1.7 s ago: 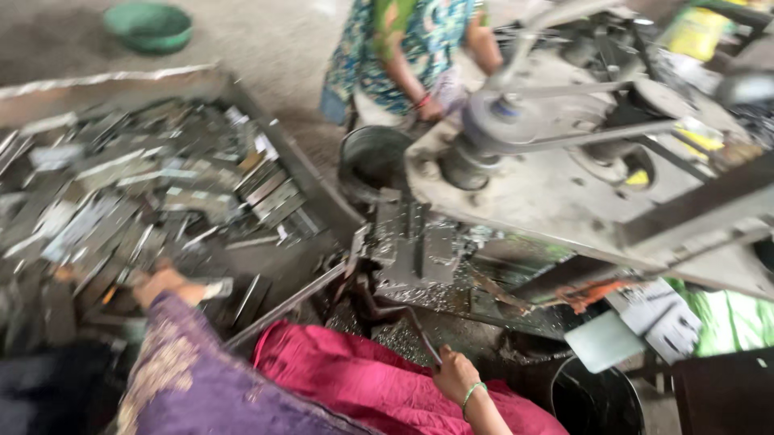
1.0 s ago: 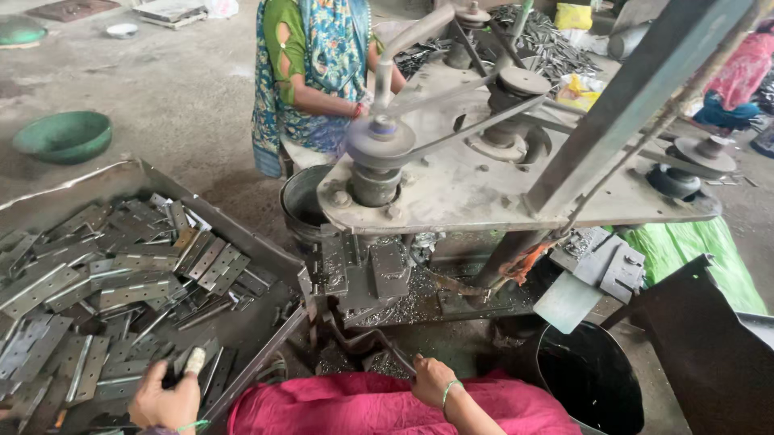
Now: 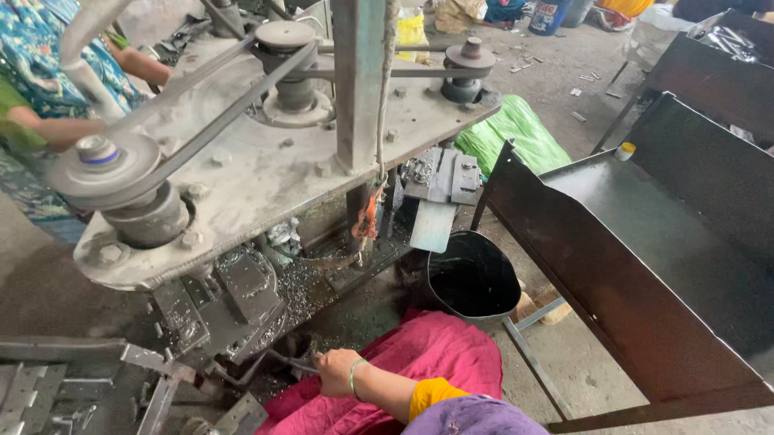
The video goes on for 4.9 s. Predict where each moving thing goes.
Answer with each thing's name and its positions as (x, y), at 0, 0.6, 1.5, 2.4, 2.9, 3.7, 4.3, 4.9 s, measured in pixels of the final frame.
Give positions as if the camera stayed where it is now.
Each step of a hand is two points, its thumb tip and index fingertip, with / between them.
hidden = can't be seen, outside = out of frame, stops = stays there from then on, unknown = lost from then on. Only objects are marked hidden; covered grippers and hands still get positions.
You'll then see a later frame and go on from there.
steel hinge with holes: (242, 417) (188, 372) (227, 364) (210, 343) (208, 332) (202, 312) (190, 297) (191, 297)
left hand: (228, 379)/(224, 367) (198, 378)/(183, 366) (236, 374)/(246, 351) (239, 360)/(224, 340) (231, 345)/(237, 346) (218, 337)/(223, 328) (203, 317)/(208, 302) (208, 317)/(210, 306)
right hand: (331, 381)/(326, 366) (326, 378)/(326, 360) (326, 379)/(328, 362) (323, 382)/(328, 365) (315, 361)/(319, 349) (338, 384)/(335, 372) (336, 367)/(331, 356) (331, 377)/(330, 364)

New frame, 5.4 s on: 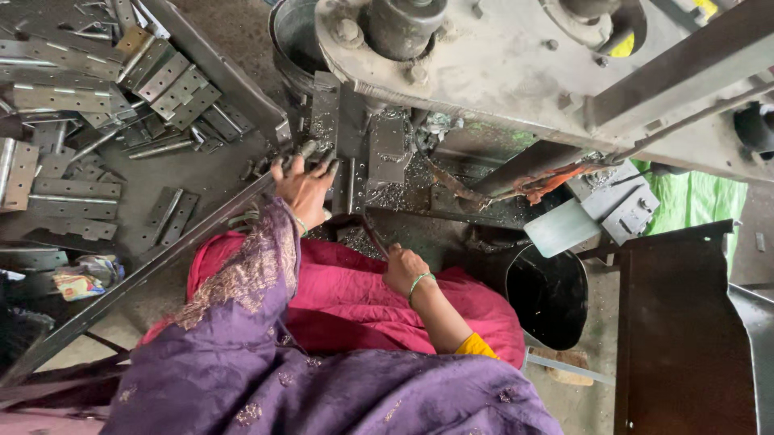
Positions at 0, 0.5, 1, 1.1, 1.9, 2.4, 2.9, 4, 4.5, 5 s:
steel hinge with holes: (340, 185) (329, 177) (341, 188) (347, 201) (347, 162) (338, 148) (336, 145) (341, 139) (340, 138) (338, 133)
left hand: (330, 212)/(342, 165) (337, 207)/(352, 199) (335, 198)/(324, 183) (342, 206)/(332, 188) (351, 203)/(359, 169) (344, 189)/(343, 180) (335, 186)/(340, 182) (336, 175)/(342, 161) (337, 173)/(345, 166) (339, 178)/(344, 167)
right hand: (394, 269)/(396, 255) (394, 270)/(396, 257) (392, 269)/(396, 258) (393, 272)/(396, 258) (385, 267)/(395, 257) (384, 255)/(396, 244) (387, 274)/(393, 265) (387, 278)/(392, 270) (391, 273)/(394, 265) (392, 273)/(395, 260)

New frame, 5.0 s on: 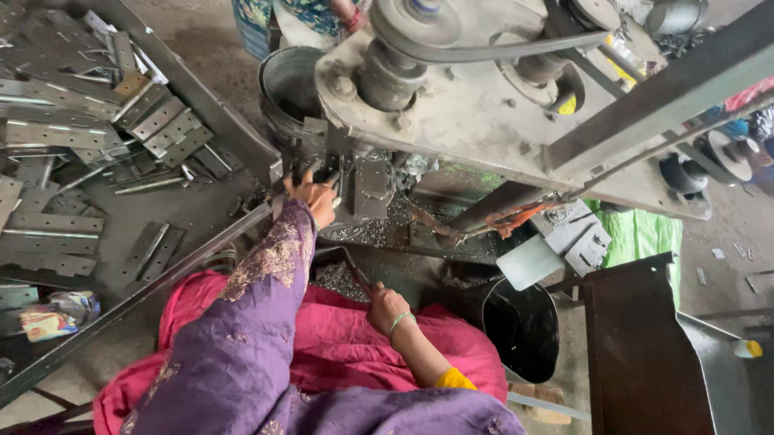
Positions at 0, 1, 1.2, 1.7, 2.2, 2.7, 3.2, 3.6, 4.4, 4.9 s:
steel hinge with holes: (327, 173) (330, 164) (329, 163) (329, 165) (330, 152) hidden hidden hidden hidden hidden
left hand: (326, 214)/(331, 204) (330, 195)/(336, 180) (328, 195)/(331, 189) (329, 199)/(335, 188) (330, 178)/(340, 160) (308, 227)/(314, 191) (113, 269)/(43, 232) (78, 279)/(70, 268) (125, 231)/(39, 204) (78, 195)/(63, 214)

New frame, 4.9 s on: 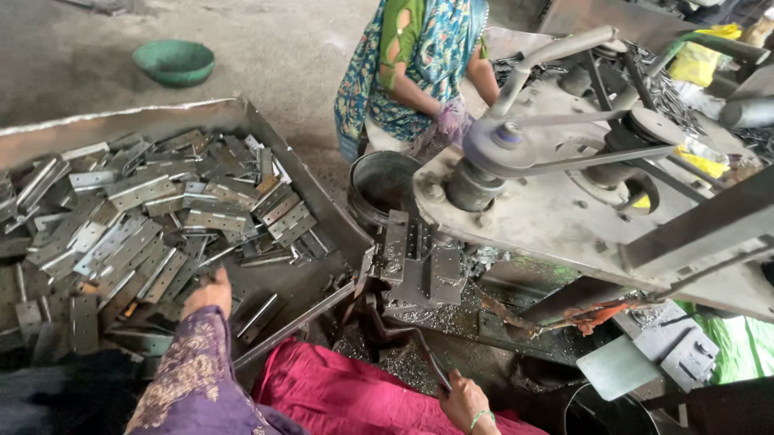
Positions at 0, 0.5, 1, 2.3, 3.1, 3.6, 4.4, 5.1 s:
steel hinge with holes: hidden hidden hidden hidden (175, 320) (175, 320) (147, 319) (243, 318)
brownish steel hinge with holes: hidden hidden (248, 289) hidden (218, 296) stops
left hand: (221, 265)/(205, 279) (263, 302)/(207, 270) (242, 299)/(226, 275) (280, 307)/(258, 269) (285, 332)/(267, 293) (201, 327)/(143, 311) (193, 322)/(154, 314) (235, 323)/(224, 312)

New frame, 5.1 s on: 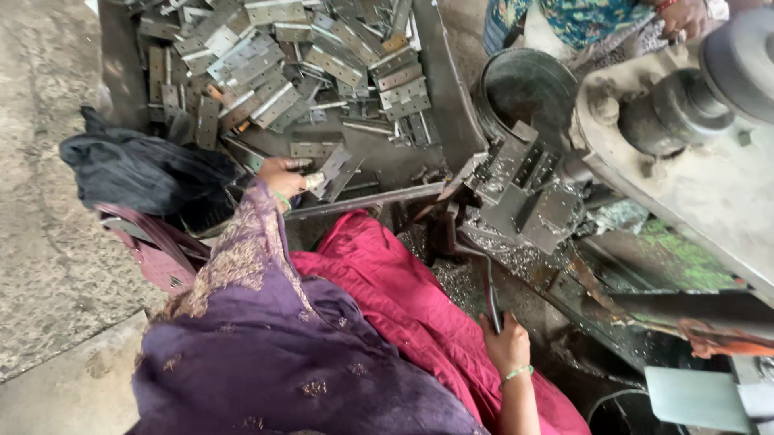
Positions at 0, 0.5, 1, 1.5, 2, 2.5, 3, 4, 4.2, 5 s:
steel hinge with holes: (331, 173) (348, 191) (348, 218) (479, 204) (523, 221) (506, 228) (505, 219) (515, 202) (514, 198) (521, 181)
left hand: (323, 175)/(316, 161) (339, 187)/(322, 192) (347, 225)/(352, 212) (457, 214)/(459, 197) (499, 215)/(513, 201) (493, 244)/(512, 239) (490, 244)/(510, 235) (498, 229)/(494, 235) (501, 228)/(498, 230) (498, 210)/(510, 203)
right hand: (481, 315)/(498, 323) (482, 316)/(498, 320) (480, 316)/(498, 322) (482, 318)/(496, 321) (482, 321)/(495, 322) (483, 320)/(495, 324) (483, 321)/(496, 323) (498, 321)/(502, 317) (476, 334)/(487, 325) (491, 327)/(500, 320)

